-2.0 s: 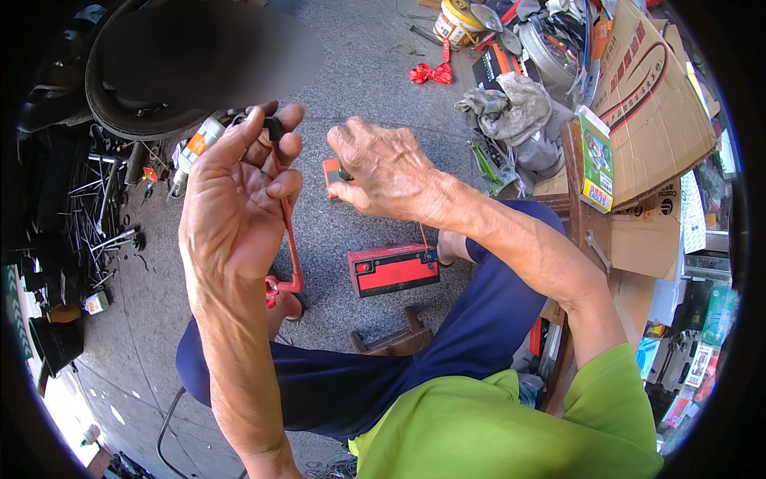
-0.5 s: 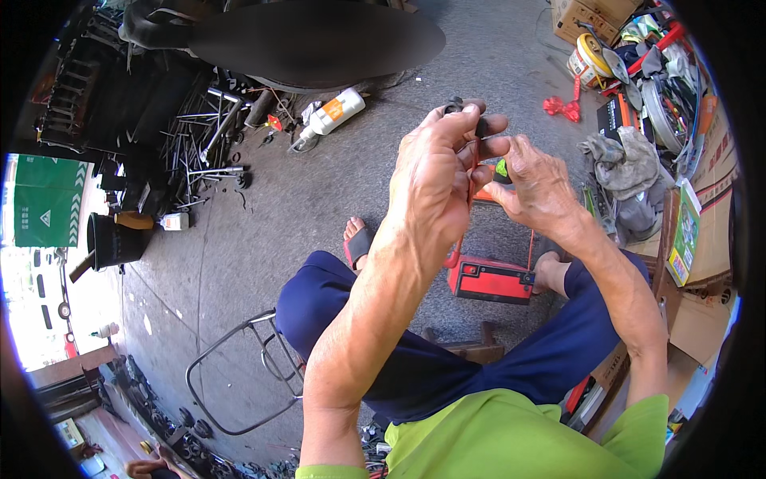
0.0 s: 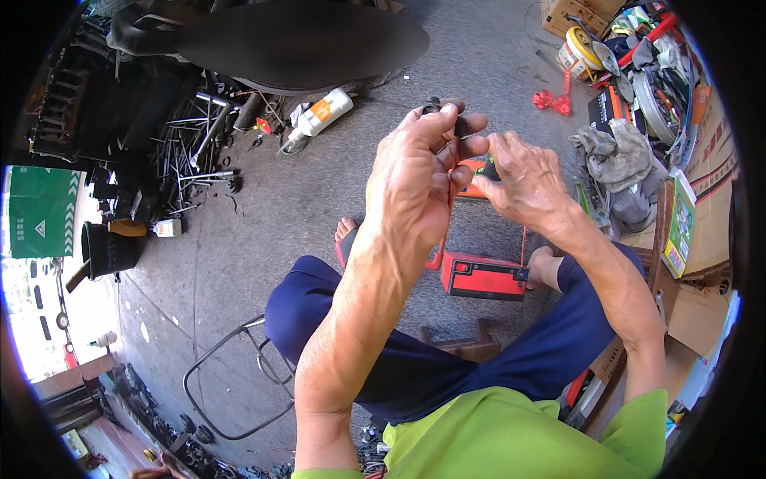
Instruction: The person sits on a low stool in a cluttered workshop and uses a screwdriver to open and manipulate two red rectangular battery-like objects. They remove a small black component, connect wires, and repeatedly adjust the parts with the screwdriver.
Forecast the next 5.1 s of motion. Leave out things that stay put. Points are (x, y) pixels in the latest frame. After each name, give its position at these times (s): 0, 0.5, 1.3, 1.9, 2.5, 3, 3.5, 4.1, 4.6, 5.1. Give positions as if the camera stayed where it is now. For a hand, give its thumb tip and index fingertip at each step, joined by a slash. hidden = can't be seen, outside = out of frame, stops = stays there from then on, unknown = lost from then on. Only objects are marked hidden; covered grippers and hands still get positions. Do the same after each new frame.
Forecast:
red battery cable with black connector: (450, 210) (442, 218) (438, 216) hidden hidden hidden hidden (439, 247) stops
left hand: (442, 109)/(451, 110) (433, 107)/(446, 108) (431, 113)/(446, 112) (443, 174)/(434, 174) (450, 192)/(431, 182) (458, 190)/(441, 182) (457, 191)/(436, 176) (448, 196)/(443, 196) stops
right hand: (485, 176)/(497, 151) (483, 169)/(497, 144) (478, 172)/(492, 139) (484, 165)/(489, 135) (478, 177)/(482, 146) (477, 176)/(482, 144) (475, 182)/(482, 149) (484, 170)/(492, 146) stops

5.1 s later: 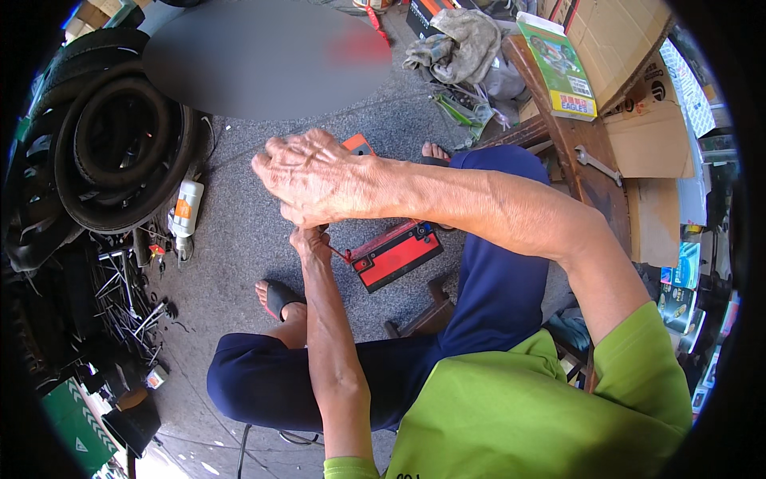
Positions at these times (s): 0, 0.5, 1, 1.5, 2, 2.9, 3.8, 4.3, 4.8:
green and black screwdriver: hidden hidden hidden hidden hidden (335, 97) (331, 53) (309, 109) (304, 117)
red battery cable with black connector: (337, 253) (333, 255) (336, 254) (338, 250) (350, 233) (263, 221) (254, 270) (251, 259) (263, 248)
left hand: (311, 206)/(313, 212) (298, 214)/(302, 217) (302, 210)/(304, 214) (309, 201)/(313, 207) (303, 196)/(310, 199) (154, 213)/(184, 170) (162, 236)/(163, 207) (197, 215)/(191, 215) (214, 202)/(206, 194)
right hand: (285, 196)/(279, 164) (290, 191)/(274, 166) (285, 203)/(270, 180) (291, 183)/(279, 160) (300, 193)/(289, 170) (420, 55)/(382, 54) (427, 20)/(403, 26) (391, 66)/(368, 57) (378, 86)/(366, 68)

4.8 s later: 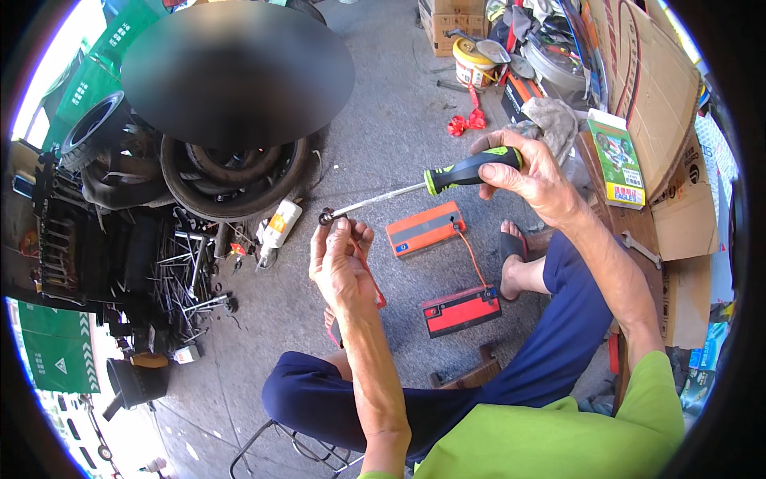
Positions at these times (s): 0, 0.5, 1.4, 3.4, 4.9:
green and black screwdriver: (432, 182) (430, 202) (428, 211) (410, 241) hidden
red battery cable with black connector: (367, 271) hidden hidden (421, 252) (420, 264)
left hand: (340, 224)/(332, 216) (357, 230)/(351, 223) (358, 224)/(355, 219) (423, 257)/(425, 252) (426, 276)/(428, 282)
right hand: (485, 173)/(477, 156) (477, 215)/(475, 178) (466, 231)/(467, 195) (423, 245)/(406, 223) (387, 227)/(397, 197)

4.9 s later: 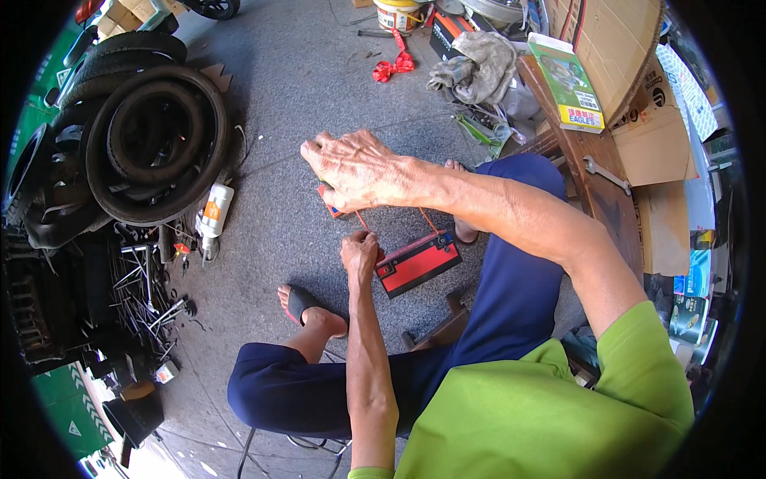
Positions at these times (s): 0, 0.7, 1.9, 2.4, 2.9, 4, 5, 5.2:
left hand: (371, 233)/(375, 238) (373, 234)/(377, 237) (379, 240)/(378, 239) (377, 247)/(375, 247) (381, 246)/(381, 251) (376, 232)/(379, 240) (377, 238)/(378, 247) (377, 239)/(378, 247)
right hand: (308, 188)/(314, 152) (326, 190)/(326, 160) (312, 197)/(315, 164) (315, 197)/(319, 162) (320, 191)/(322, 160) (307, 191)/(321, 163) stops

